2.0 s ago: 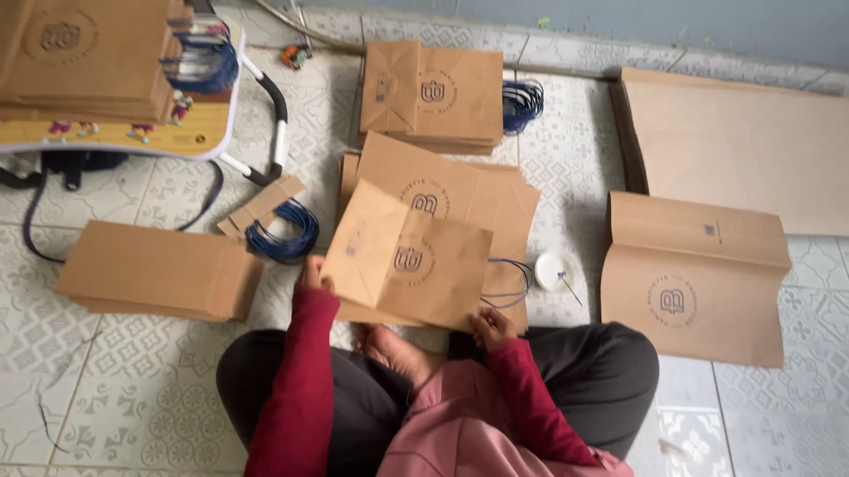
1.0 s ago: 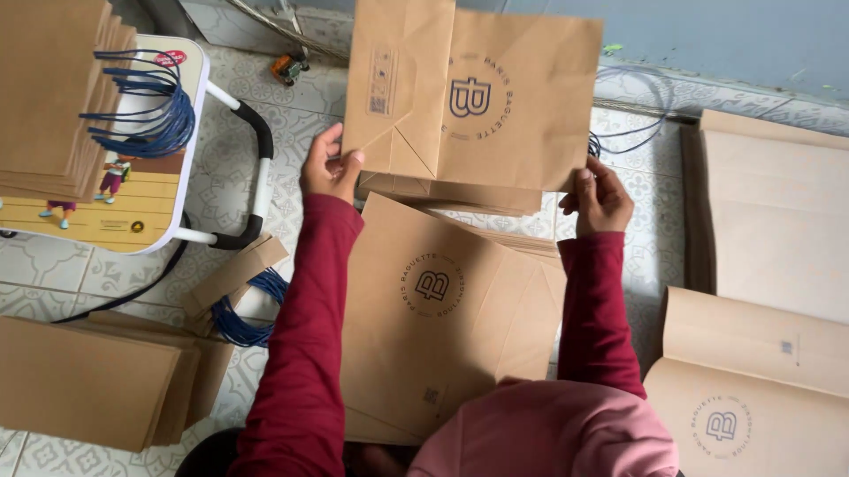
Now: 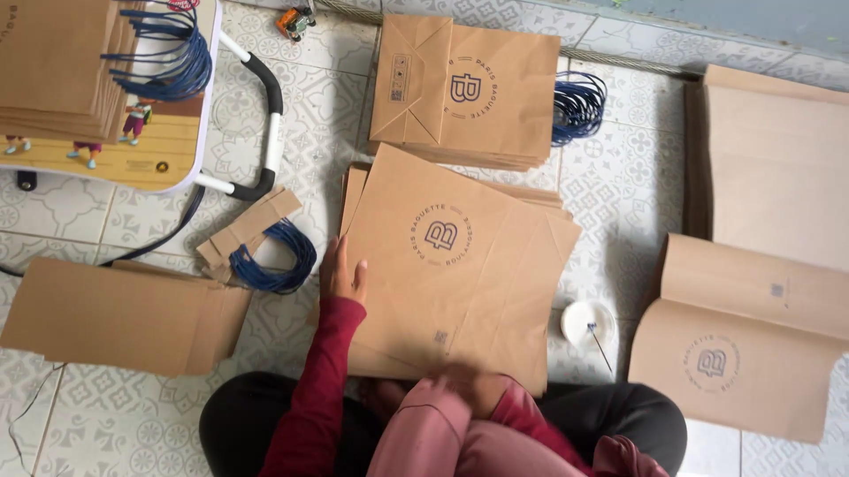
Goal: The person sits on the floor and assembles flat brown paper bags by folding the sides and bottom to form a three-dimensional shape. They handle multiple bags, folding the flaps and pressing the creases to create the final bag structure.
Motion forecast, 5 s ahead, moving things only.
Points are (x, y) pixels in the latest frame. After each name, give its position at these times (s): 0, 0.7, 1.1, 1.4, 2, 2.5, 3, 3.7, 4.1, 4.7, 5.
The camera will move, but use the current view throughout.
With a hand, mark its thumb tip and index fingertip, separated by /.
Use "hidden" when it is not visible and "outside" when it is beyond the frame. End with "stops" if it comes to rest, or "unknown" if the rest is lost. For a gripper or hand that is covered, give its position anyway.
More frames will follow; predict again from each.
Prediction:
flat brown paper bag without handles: (451, 272) (447, 388) (435, 402) (435, 389) outside outside outside outside outside outside (402, 441)
left hand: (362, 259)/(343, 234) (351, 307)/(338, 291) (339, 293)/(335, 282) (346, 280)/(340, 268) (324, 311)/(301, 274) (299, 336)/(280, 321) (305, 335)/(297, 315) (293, 252)/(282, 251) (331, 272)/(319, 278) (345, 293)/(335, 303) (359, 312)/(337, 283)
right hand: (468, 336)/(453, 343) (531, 339)/(560, 325) (540, 323)/(558, 318) (556, 310)/(556, 311) (603, 310)/(600, 313) (604, 314)/(601, 321) (604, 314)/(601, 323) (638, 232)/(651, 244) (589, 278)/(595, 284) (452, 319)/(453, 295) (447, 334)/(451, 306)

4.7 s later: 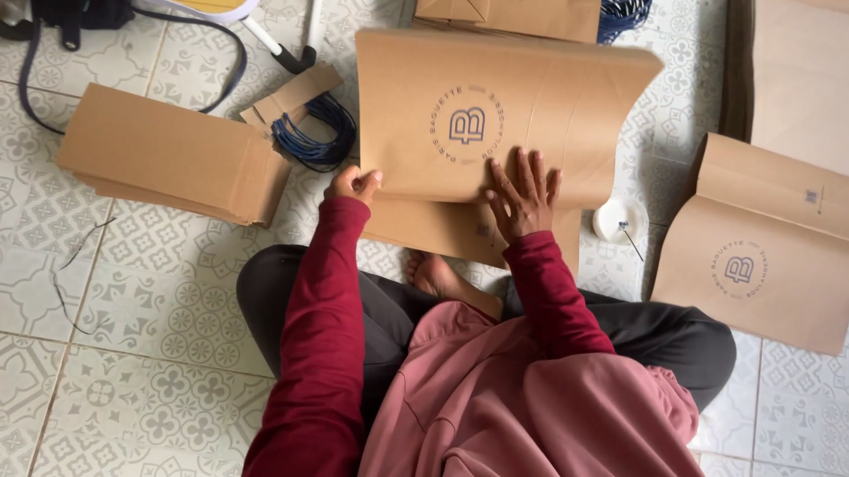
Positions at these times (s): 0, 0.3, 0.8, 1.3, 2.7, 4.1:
flat brown paper bag without handles: (491, 122) (491, 136) (487, 141) (487, 145) (481, 173) (537, 263)
left hand: (381, 172)/(370, 184) (396, 188)/(379, 148) (447, 214)/(439, 180) (443, 220)/(436, 184) (463, 240)/(463, 208) (486, 232)/(477, 218)
right hand: (489, 190)/(494, 162) (482, 211)/(487, 184) (476, 217)/(481, 191) (472, 221)/(477, 192) (491, 103)/(504, 93) (532, 246)/(547, 231)

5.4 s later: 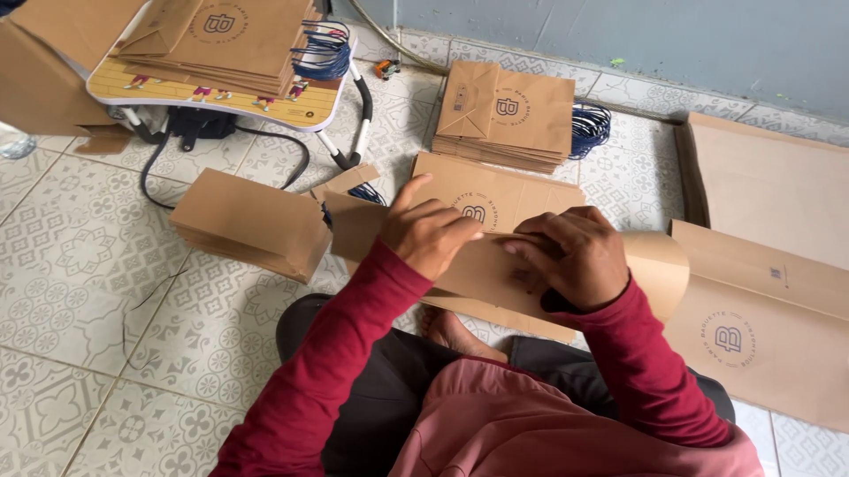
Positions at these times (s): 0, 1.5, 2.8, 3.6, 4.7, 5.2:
flat brown paper bag without handles: (497, 265) (504, 259) (508, 222) (489, 236) (484, 234) (483, 230)
left hand: (477, 232)/(471, 233) (509, 224)/(509, 232) (386, 140)/(382, 147) (415, 186)/(414, 179) (466, 187)/(464, 165) (484, 223)/(470, 199)
right hand: (511, 244)/(517, 234) (535, 236)/(532, 235) (620, 174)/(620, 186) (482, 191)/(481, 171) (491, 236)/(506, 213) (497, 252)/(514, 230)

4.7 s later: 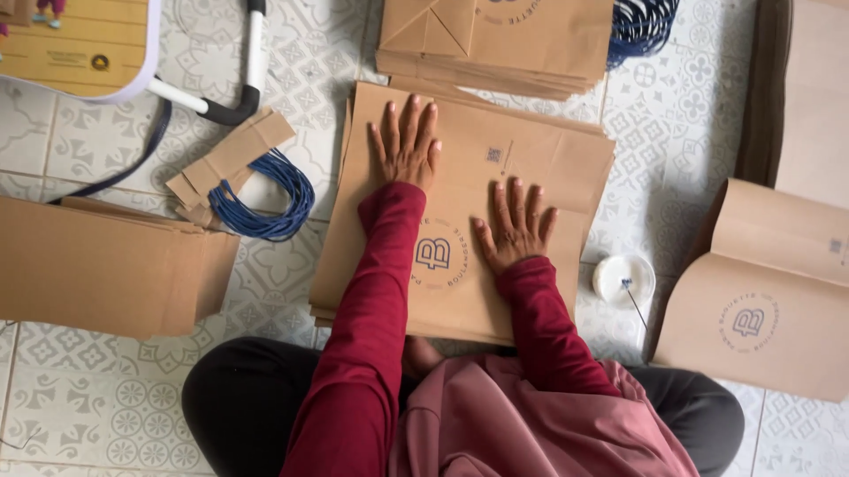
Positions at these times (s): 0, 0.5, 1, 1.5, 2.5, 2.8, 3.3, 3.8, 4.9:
flat brown paper bag without handles: (464, 219) (464, 216) (474, 220) (476, 225) (477, 222) (475, 226) (475, 230) (482, 233) (475, 230)
left hand: (438, 142)/(433, 105) (465, 200)/(444, 170) (455, 260)/(430, 228) (418, 303)/(371, 265) (447, 317)/(456, 279) (465, 321)/(466, 279) (473, 328)/(466, 288) (333, 289)/(335, 265) (441, 330)/(441, 261)
right hand: (475, 223)/(496, 184) (483, 251)/(508, 214) (482, 259)/(506, 219) (488, 265)/(510, 224) (485, 258)/(511, 221) (485, 257)/(515, 223) (488, 266)/(512, 226) (491, 262)/(514, 223) (514, 357)/(517, 343)

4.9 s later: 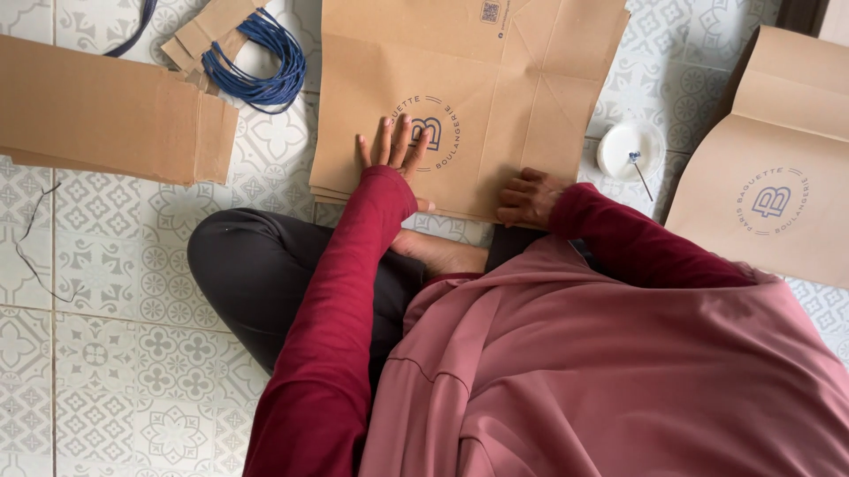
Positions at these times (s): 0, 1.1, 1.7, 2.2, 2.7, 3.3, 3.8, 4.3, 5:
flat brown paper bag without handles: (462, 93) (461, 98) (463, 93) (458, 93) (452, 103) (351, 156) (336, 161) (331, 156) (349, 158)
left hand: (430, 206)/(428, 131) (419, 207)/(420, 138) (335, 196)/(341, 135) (332, 185)/(347, 139) (401, 235)/(399, 217) (292, 273)/(289, 225) (229, 232)/(210, 186) (230, 223)/(209, 199) (280, 219)/(288, 190)
right hand: (501, 226)/(505, 214) (434, 208)/(454, 199) (498, 217)/(517, 209) (507, 227)/(519, 205) (457, 210)/(452, 196) (557, 51)/outside (580, 117)/(588, 84) (547, 156)/(579, 115) (463, 216)/(490, 181)

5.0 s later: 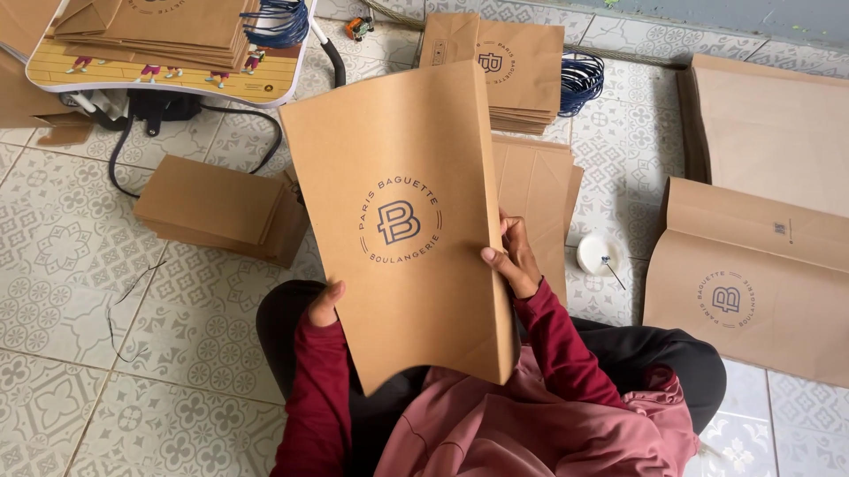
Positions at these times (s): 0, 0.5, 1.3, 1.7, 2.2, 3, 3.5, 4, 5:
flat brown paper bag without handles: (405, 228) (411, 237) (441, 218) (482, 199) (477, 183) (445, 190) (464, 187) (469, 194) (472, 199)
left hand: (342, 279)/(349, 261) (329, 277)/(331, 255) (384, 238)/(372, 223) (420, 227)/(409, 221) (434, 225)/(432, 228) (410, 231)/(407, 235) (439, 234)/(435, 237) (408, 218)/(393, 223) (380, 226)/(374, 219)
right hand: (484, 249)/(500, 235) (491, 262)/(504, 238) (529, 213)/(565, 172) (544, 188)/(556, 157) (524, 152)/(527, 119) (492, 143)/(506, 91) (453, 194)/(444, 171) (446, 245)/(433, 227) (456, 244)/(439, 234)

